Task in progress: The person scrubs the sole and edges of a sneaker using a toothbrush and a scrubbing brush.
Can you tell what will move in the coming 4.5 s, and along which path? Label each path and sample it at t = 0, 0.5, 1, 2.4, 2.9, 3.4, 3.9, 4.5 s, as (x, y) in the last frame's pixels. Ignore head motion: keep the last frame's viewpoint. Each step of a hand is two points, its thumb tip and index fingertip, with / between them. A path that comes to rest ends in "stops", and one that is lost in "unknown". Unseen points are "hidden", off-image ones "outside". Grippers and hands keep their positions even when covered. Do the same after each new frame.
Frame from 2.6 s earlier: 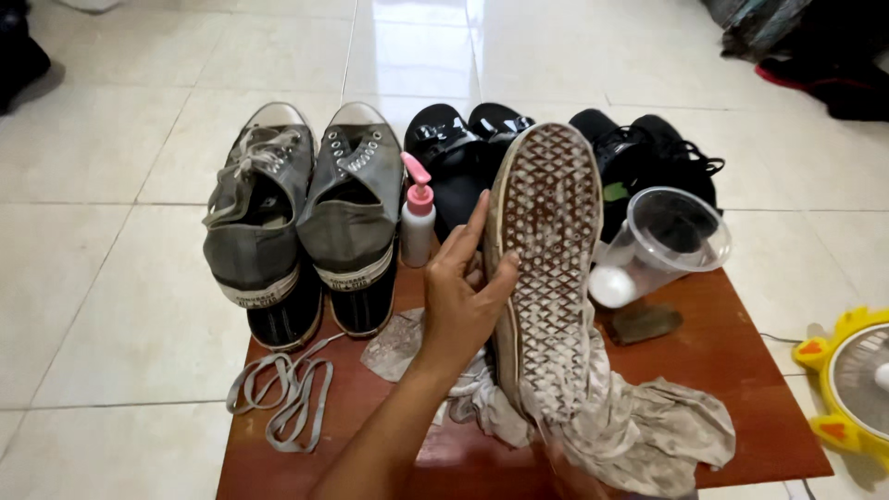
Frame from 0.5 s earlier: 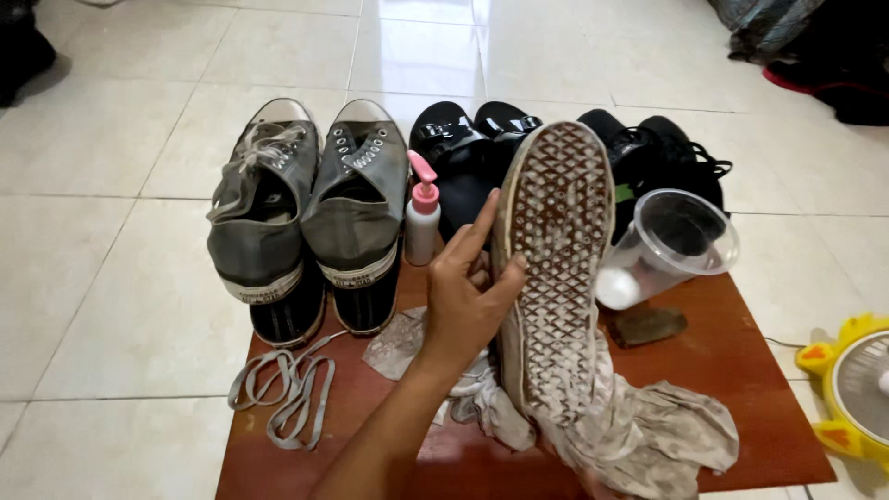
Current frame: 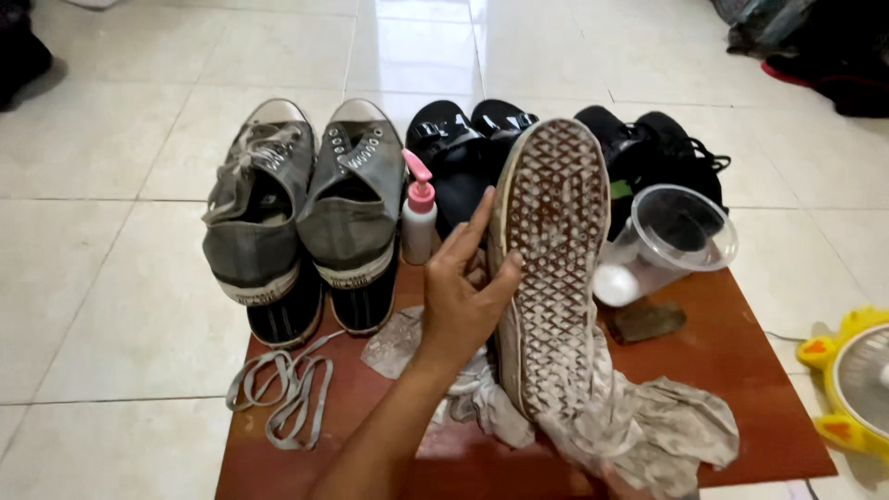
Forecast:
clear toothbrush: (574, 444) (584, 450) (596, 455) (542, 426) (530, 408) (535, 409) (561, 419) (542, 412)

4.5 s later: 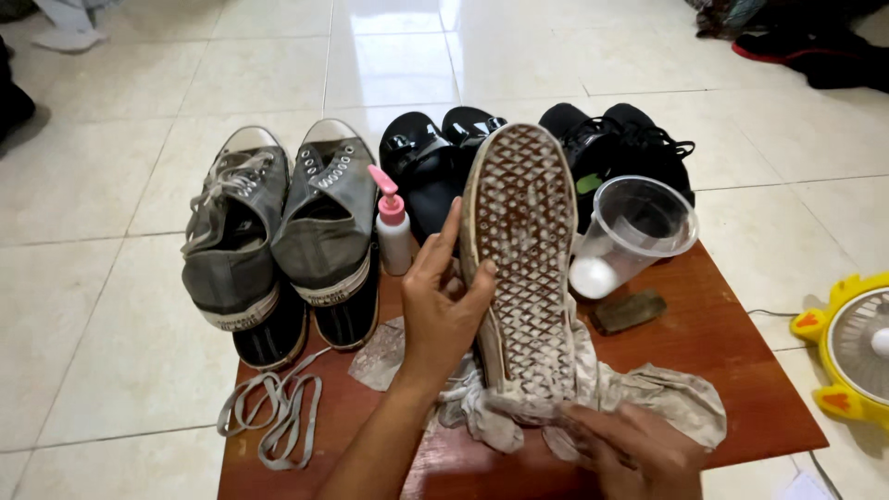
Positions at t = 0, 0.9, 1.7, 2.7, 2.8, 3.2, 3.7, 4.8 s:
clear toothbrush: (528, 408) (573, 437) (512, 413) (512, 432) (540, 428) (537, 432) (552, 439) (535, 430)
right hand: (590, 421)/(569, 403) (625, 439)/(604, 431) (578, 422)/(552, 409) (585, 433)/(551, 418) (606, 440)/(563, 420) (600, 440)/(578, 422) (610, 446)/(588, 431) (595, 440)/(580, 418)

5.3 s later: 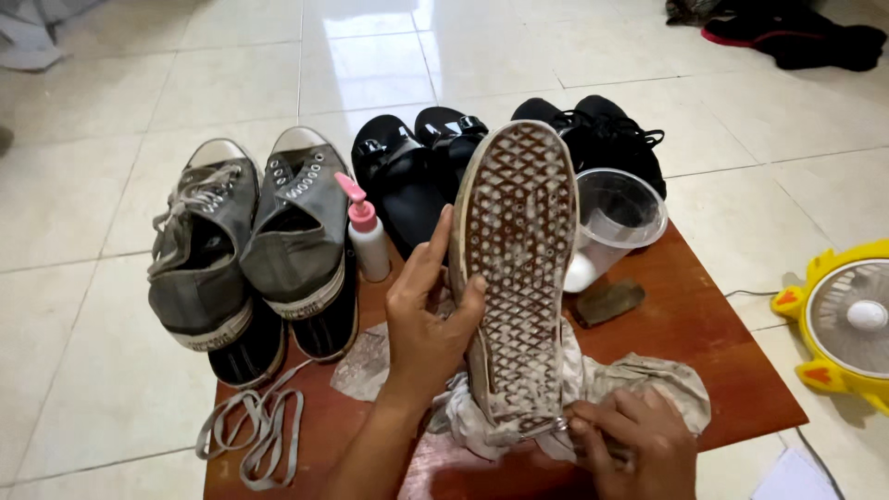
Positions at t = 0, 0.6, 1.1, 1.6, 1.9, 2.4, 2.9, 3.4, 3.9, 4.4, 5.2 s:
clear toothbrush: (536, 429) (563, 409) (570, 417) (531, 428) (554, 422) (535, 420) (544, 424) (566, 407) (572, 412) (541, 418) (564, 416)
left hand: (477, 276)/(446, 209) (475, 278)/(441, 208) (473, 278)/(440, 211) (469, 278)/(438, 211) (469, 280)/(438, 212) (473, 281)/(443, 211) (472, 281)/(442, 211) (480, 283)/(449, 212) (474, 285)/(445, 213) (486, 295)/(452, 210) (479, 294)/(447, 212)
right hand: (575, 413)/(571, 408) (592, 395)/(618, 389) (594, 402)/(612, 393) (559, 411)/(580, 404) (579, 408)/(593, 429) (569, 392)/(590, 394) (570, 406)/(579, 402) (601, 386)/(617, 374) (602, 393)/(614, 395) (579, 403)/(584, 397) (596, 395)/(615, 396)

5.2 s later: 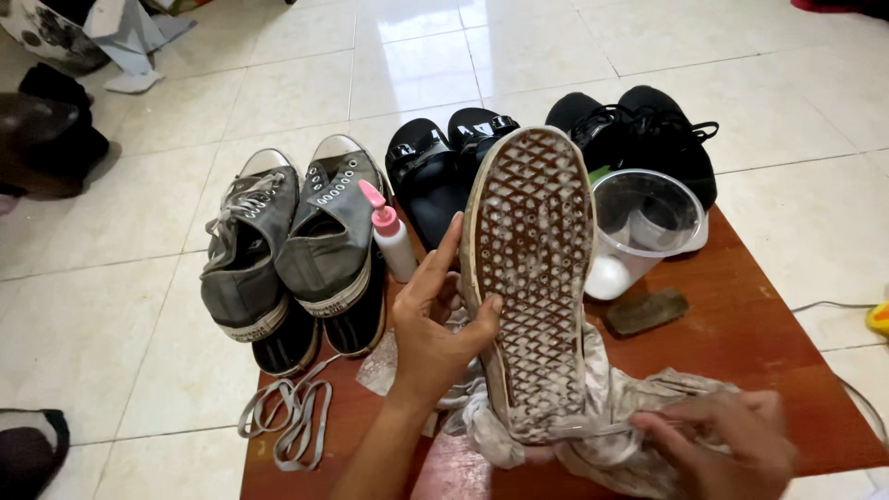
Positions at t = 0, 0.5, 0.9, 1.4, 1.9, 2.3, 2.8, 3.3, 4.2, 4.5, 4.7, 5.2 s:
sneaker with brown waffle sole: (533, 281) (536, 281) (537, 282) (540, 283) (540, 281) (543, 286) (538, 284) (531, 283) (526, 283) (521, 281) (489, 279) (473, 266)
clear toothbrush: (590, 429) (584, 430) (611, 425) (568, 424) (555, 420) (559, 415) (556, 416) (555, 424) (577, 438) (577, 425) (603, 420) (541, 473)
stained white rag: (614, 397) (614, 397) (614, 397) (614, 397) (614, 397) (614, 397) (614, 397) (614, 397) (614, 397) (614, 397) (614, 397) (592, 395)
left hand: (492, 301)/(459, 219) (495, 301)/(461, 218) (496, 302)/(461, 220) (499, 302)/(466, 219) (500, 302)/(467, 217) (504, 304)/(470, 219) (501, 304)/(467, 219) (495, 299)/(460, 215) (488, 295)/(452, 213) (482, 288)/(447, 212) (450, 269)/(409, 214) (434, 261)/(385, 211)
right hand: (626, 410)/(648, 412) (614, 412)/(638, 415) (645, 403)/(670, 406) (611, 419)/(615, 413) (598, 402)/(614, 413) (603, 384)/(621, 402) (591, 405)/(605, 404) (595, 404)/(609, 405) (604, 419)/(622, 411) (614, 405)/(637, 407) (625, 418)/(639, 409) (564, 443)/(555, 424)

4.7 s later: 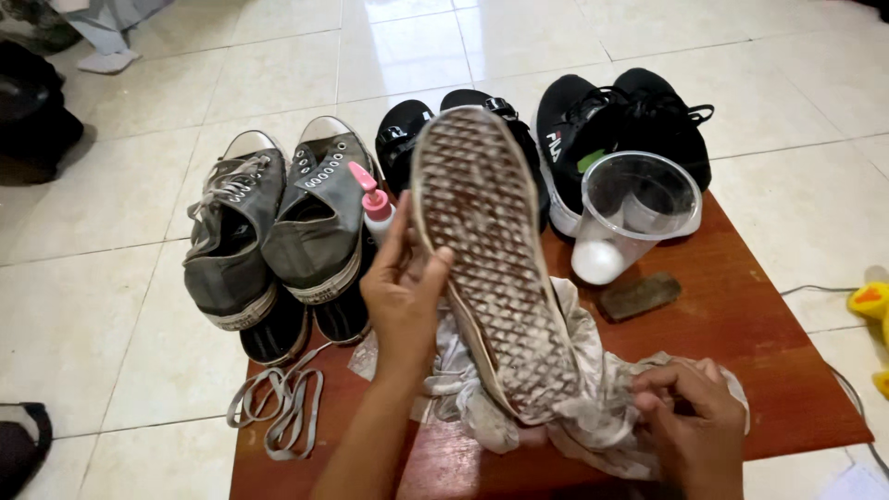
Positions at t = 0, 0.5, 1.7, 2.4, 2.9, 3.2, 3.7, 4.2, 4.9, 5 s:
sneaker with brown waffle sole: (489, 264) (473, 251) (518, 275) (523, 278) (525, 280) (524, 280) (524, 280) (528, 276) stops
clear toothbrush: (600, 404) (539, 457) (550, 421) (547, 444) (596, 418) (592, 411) (581, 391) (582, 375) (577, 393) (589, 369)
stained white rag: (606, 392) (588, 381) (598, 401) stops
left hand: (449, 254)/(406, 198) (433, 245)/(382, 194) (478, 267)/(444, 199) (484, 276)/(453, 201) stops
right hand: (622, 402)/(635, 392) (561, 427)/(553, 408) (585, 408)/(605, 401) (573, 427)/(592, 425) (624, 405)/(646, 401) (613, 402)/(635, 397) (616, 386)/(632, 385) (614, 371)/(638, 367) (607, 392)/(620, 390) (621, 368)/(643, 369)

